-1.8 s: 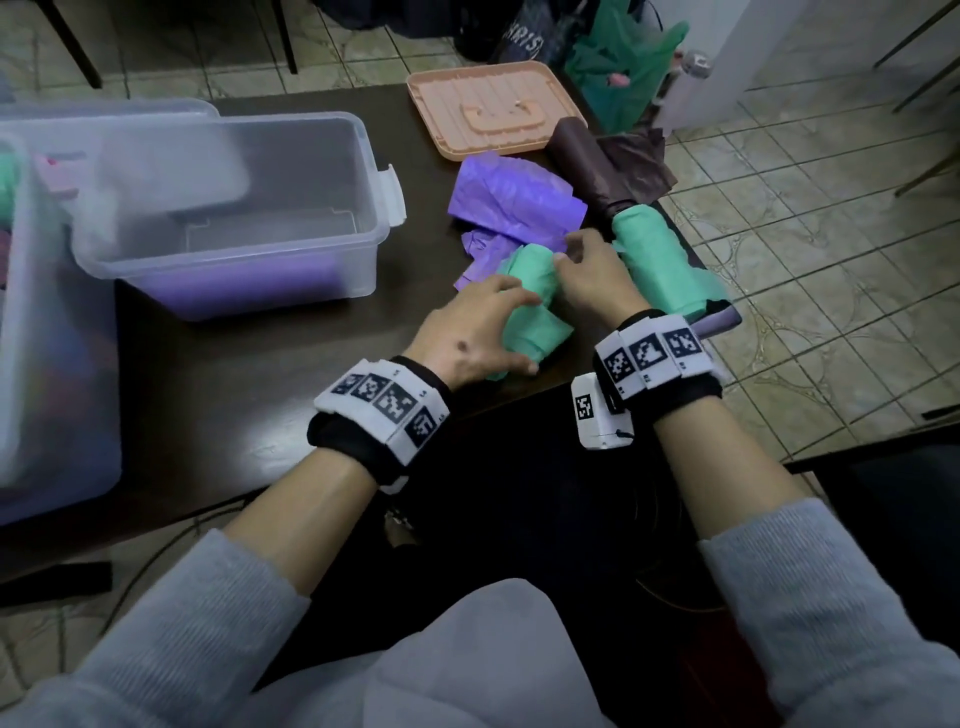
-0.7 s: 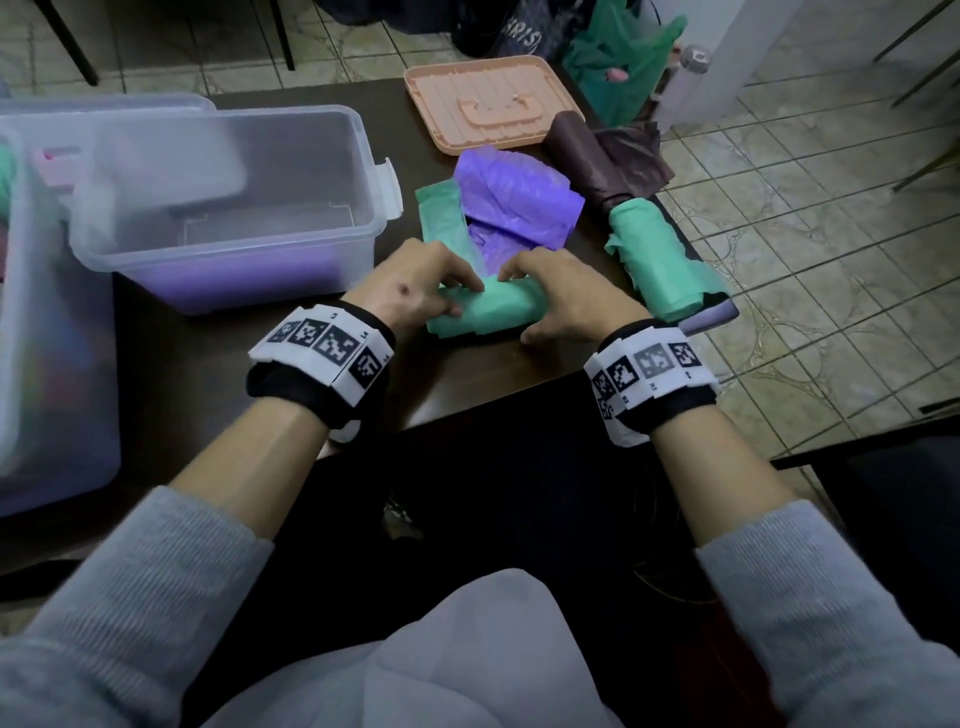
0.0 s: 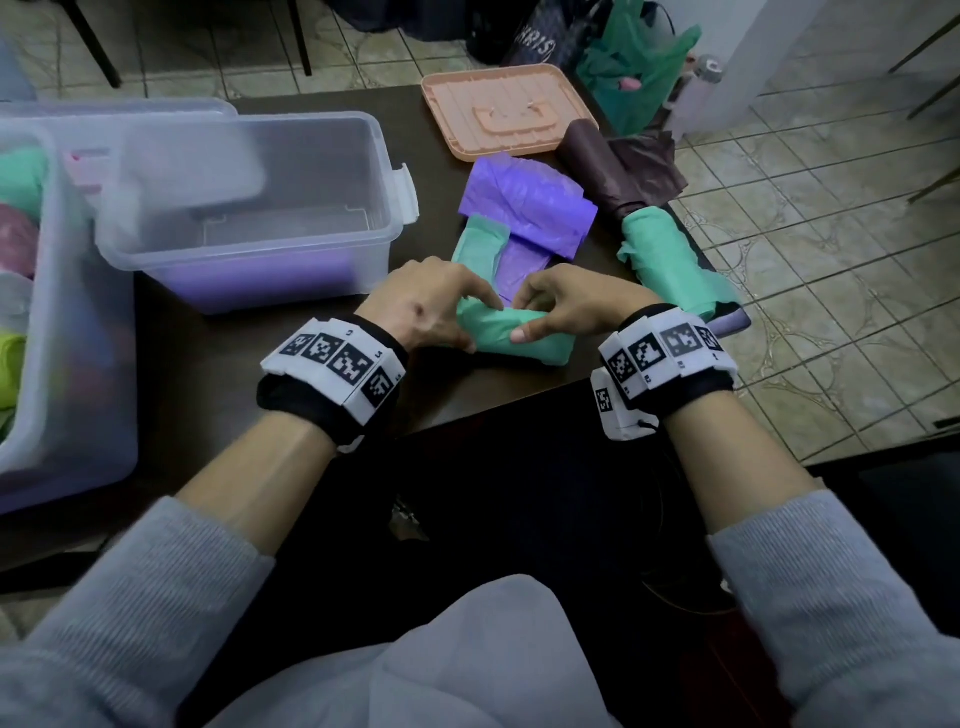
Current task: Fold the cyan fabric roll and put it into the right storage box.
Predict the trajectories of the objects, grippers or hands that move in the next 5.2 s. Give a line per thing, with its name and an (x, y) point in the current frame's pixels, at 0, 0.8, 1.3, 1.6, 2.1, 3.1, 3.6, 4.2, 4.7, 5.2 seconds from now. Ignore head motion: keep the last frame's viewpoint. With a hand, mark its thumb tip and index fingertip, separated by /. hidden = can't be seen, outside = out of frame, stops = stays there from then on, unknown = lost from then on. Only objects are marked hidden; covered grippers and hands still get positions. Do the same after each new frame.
cyan fabric roll: (510, 330) (494, 318) (484, 319) (480, 319) (471, 316) (464, 326) (419, 328) (266, 202) (239, 238) (242, 238)
small clear storage box: (257, 210) (257, 210) (257, 210) (257, 210) (257, 210) (257, 210) (261, 210) (257, 225) stops
left hand: (476, 347)/(501, 296) (472, 302)/(479, 290) (456, 343)/(471, 297) (453, 331)/(455, 288) (450, 326)/(455, 300) (429, 296)/(416, 295) (163, 224)/(167, 259) (223, 326)/(205, 327) (226, 339)/(202, 343) (223, 334)/(200, 339)
right hand: (506, 340)/(513, 318) (522, 353)/(521, 301) (501, 353)/(509, 295) (495, 348)/(499, 304) (484, 349)/(488, 274) (454, 352)/(466, 313) (403, 354)/(415, 317) (248, 231)/(267, 182) (231, 264)/(242, 203) (229, 230)/(248, 198)

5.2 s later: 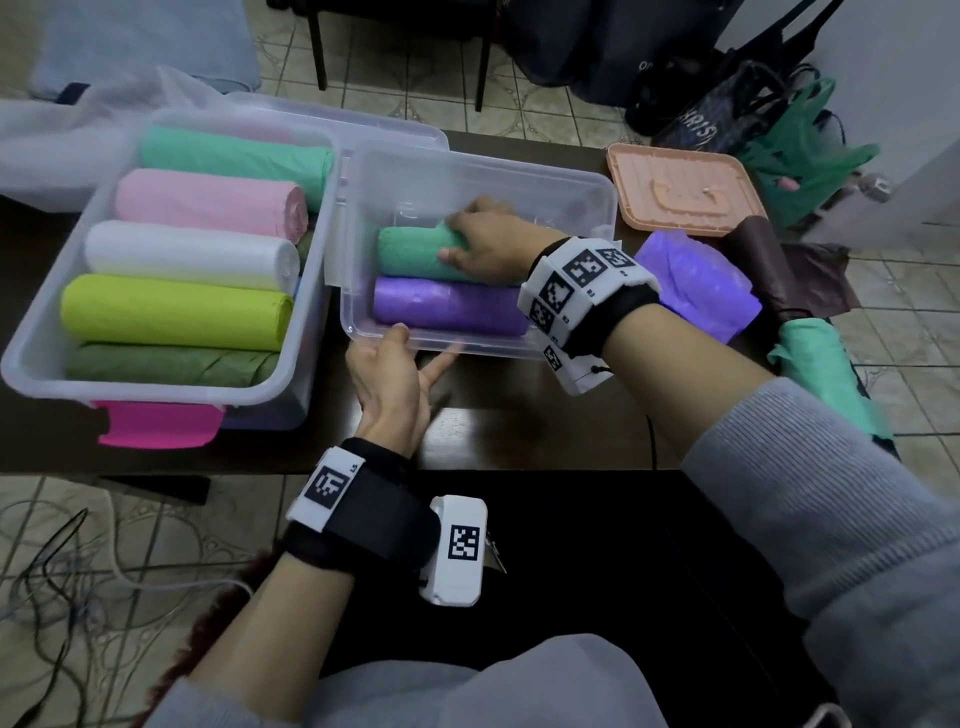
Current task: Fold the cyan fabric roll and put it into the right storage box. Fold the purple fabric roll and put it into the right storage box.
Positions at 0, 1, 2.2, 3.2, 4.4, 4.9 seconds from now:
purple fabric roll: (701, 284) (701, 284) (661, 307) (676, 346) (704, 391) (691, 390)
small clear storage box: (473, 251) (474, 247) (500, 249) stops
left hand: (410, 332)/(401, 333) (410, 254)/(389, 278) (622, 417)/(595, 338) (641, 342)/(644, 348) (702, 281)/(729, 201) (629, 323)/(621, 317)
right hand: (441, 246)/(457, 221) (583, 229)/(560, 242) (659, 339)/(692, 291) (685, 410)/(680, 335) (696, 379)/(695, 382) (650, 413)/(706, 408)

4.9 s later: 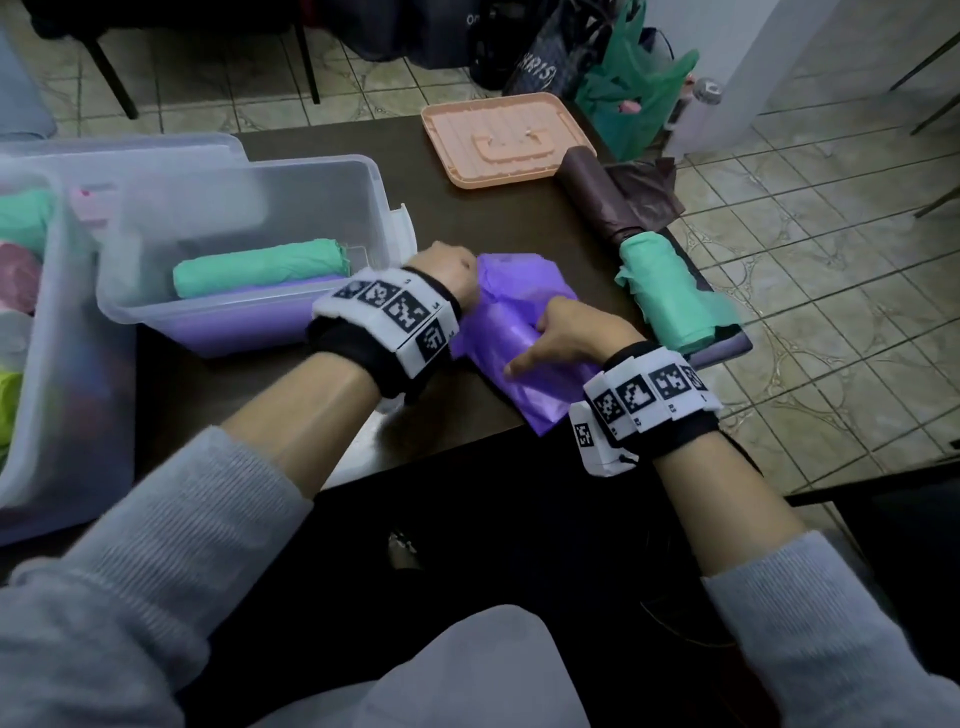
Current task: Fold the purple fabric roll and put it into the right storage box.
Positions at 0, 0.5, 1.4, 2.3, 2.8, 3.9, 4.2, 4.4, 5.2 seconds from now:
purple fabric roll: (525, 338) (535, 338) (518, 358) (501, 373) (496, 380) (500, 357) (500, 352) (505, 348) (487, 340)
left hand: (457, 288)/(455, 283) (518, 298)/(496, 294) (513, 76)/(481, 74) (514, 322)/(523, 286) (513, 326)/(523, 287) (470, 321)/(488, 311) (478, 381)/(483, 319) (481, 381)/(484, 311) (475, 349)/(479, 302)
right hand: (504, 369)/(551, 349) (517, 395)/(518, 348) (535, 411)/(507, 340) (519, 408)/(487, 353) (503, 421)/(480, 361) (493, 359)/(502, 341) (490, 336)/(504, 344) (489, 329)/(500, 332) (503, 364)/(492, 315)

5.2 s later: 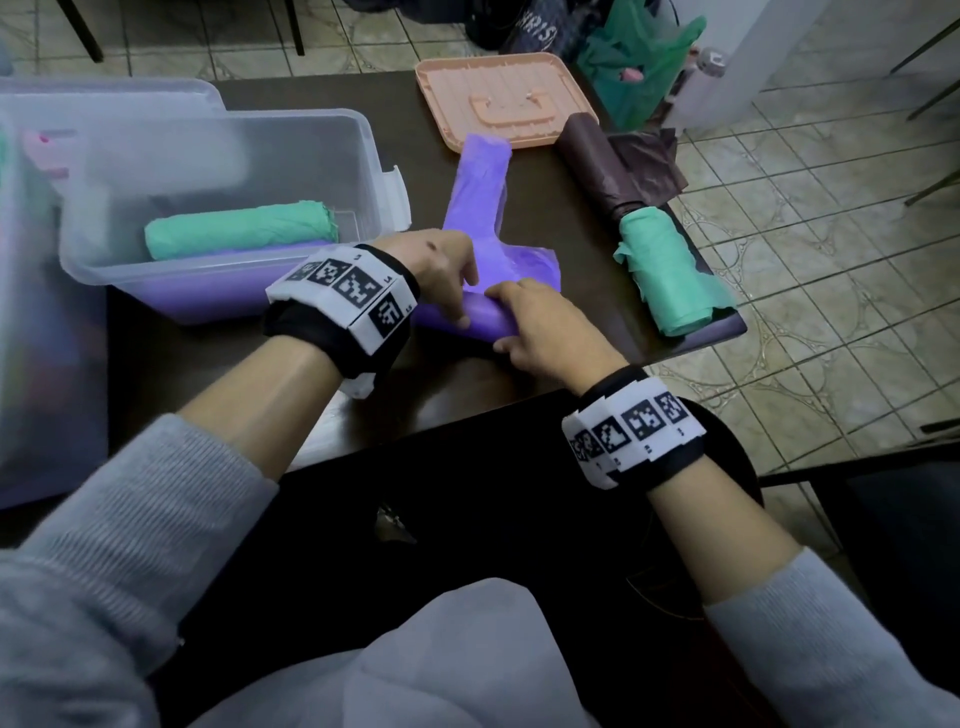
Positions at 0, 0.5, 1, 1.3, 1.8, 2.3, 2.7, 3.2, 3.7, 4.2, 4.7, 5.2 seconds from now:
purple fabric roll: (483, 315) (508, 330) (500, 322) (507, 316) (495, 302) (496, 329) (508, 316) (491, 307) (497, 332) (502, 328) (494, 326) (429, 308)
left hand: (470, 323)/(474, 275) (467, 344)/(482, 295) (480, 321)/(488, 275) (477, 337)/(483, 279) (477, 325)/(488, 274) (480, 325)/(484, 303) (477, 336)/(477, 291) (480, 332)/(464, 304) (457, 343)/(464, 293) (455, 304)/(448, 280) (450, 310)/(446, 280) (153, 230)/(168, 267)
right hand: (498, 340)/(488, 289) (502, 336)/(486, 325) (505, 306)/(498, 310) (511, 286)/(503, 282) (502, 329)/(506, 279) (498, 342)/(488, 317) (502, 302)/(503, 284) (495, 341)/(488, 291) (486, 353)/(484, 334) (498, 317)/(501, 312) (453, 330)/(489, 322) (373, 310)/(409, 309)

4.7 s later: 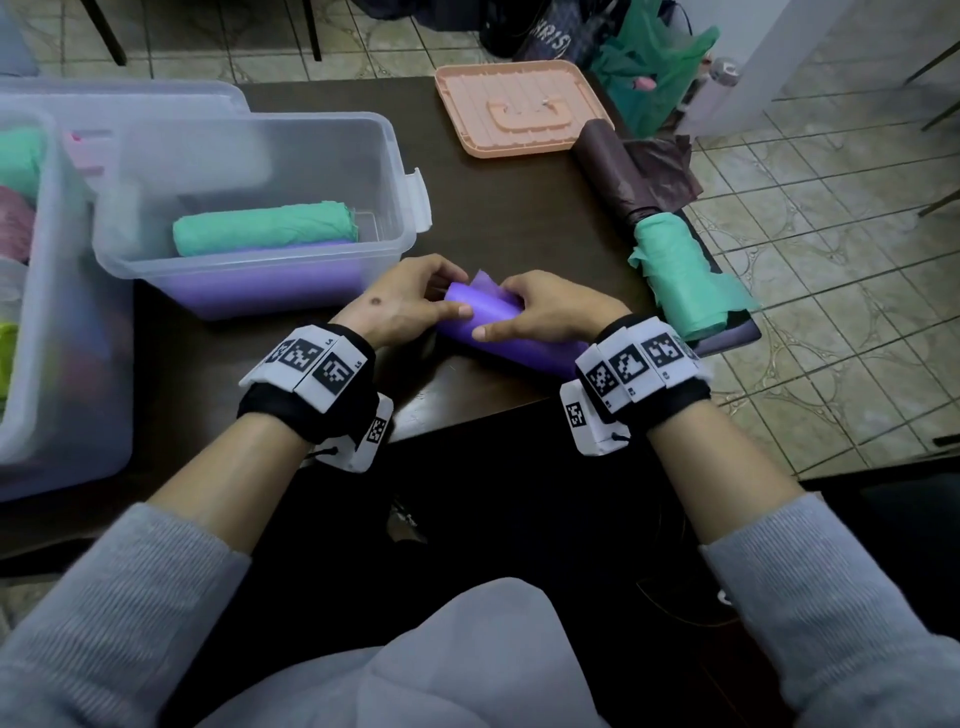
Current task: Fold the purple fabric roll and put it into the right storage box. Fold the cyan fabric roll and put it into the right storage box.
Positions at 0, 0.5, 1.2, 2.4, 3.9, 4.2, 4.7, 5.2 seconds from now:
purple fabric roll: (510, 327) (449, 308) (243, 199) (265, 182) stops
cyan fabric roll: (684, 276) (684, 276) (684, 276) (684, 276) (588, 270) (530, 303) (531, 303) (523, 293)
left hand: (468, 310)/(464, 281) (185, 226)/(194, 263) (199, 308)/(161, 284) (195, 278)/(169, 263) (493, 348)/(463, 298) (452, 349)/(444, 290) (462, 314)/(480, 298) (534, 313)/(533, 324)
right hand: (471, 330)/(507, 322) (396, 307)/(430, 308) (188, 197)/(223, 168) (394, 128)/(405, 81) (594, 307)/(600, 252) (576, 304)/(511, 282) (537, 276)/(548, 301) (538, 270)/(522, 265)

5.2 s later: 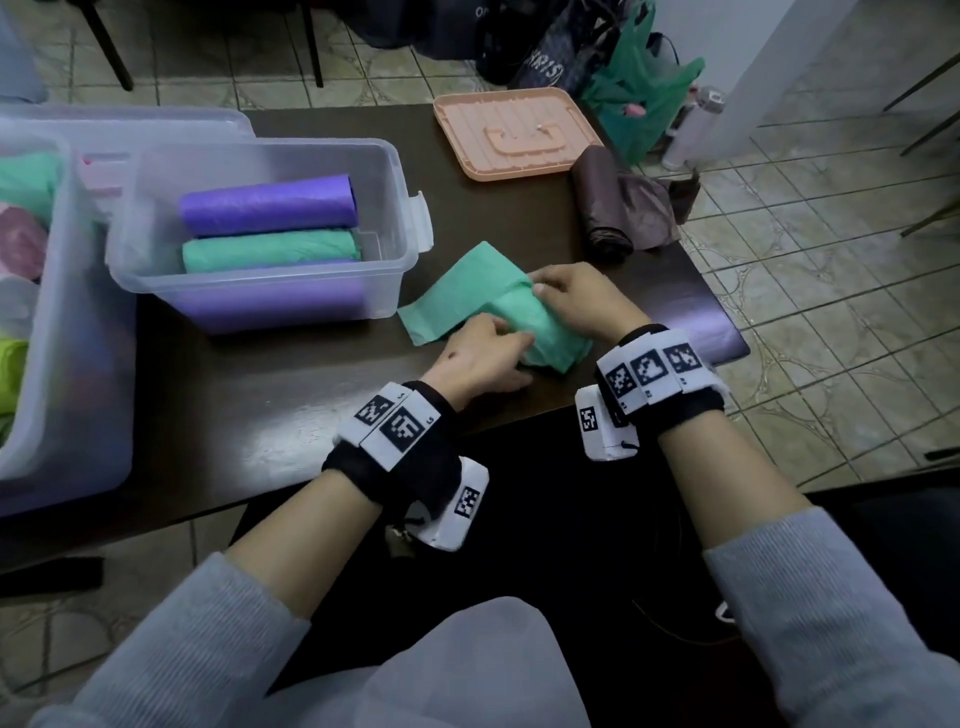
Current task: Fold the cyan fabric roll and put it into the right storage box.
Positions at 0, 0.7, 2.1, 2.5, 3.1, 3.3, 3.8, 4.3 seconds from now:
cyan fabric roll: (518, 311) (526, 319) (540, 360) (547, 363) (532, 363) (529, 370) (515, 371) (517, 359)
left hand: (528, 330)/(528, 340) (468, 307)/(458, 292) (568, 169)/(532, 152) (560, 43)/(559, 46) (499, 276)/(493, 236) (534, 314)/(531, 274) (531, 317)/(532, 274) (512, 301)/(520, 261)
right hand: (532, 289)/(517, 283) (522, 348)/(542, 292) (528, 401)/(507, 345) (531, 405)/(509, 350) (529, 406)/(508, 349) (529, 407)/(503, 353) (522, 407)/(488, 355) (511, 397)/(510, 339)

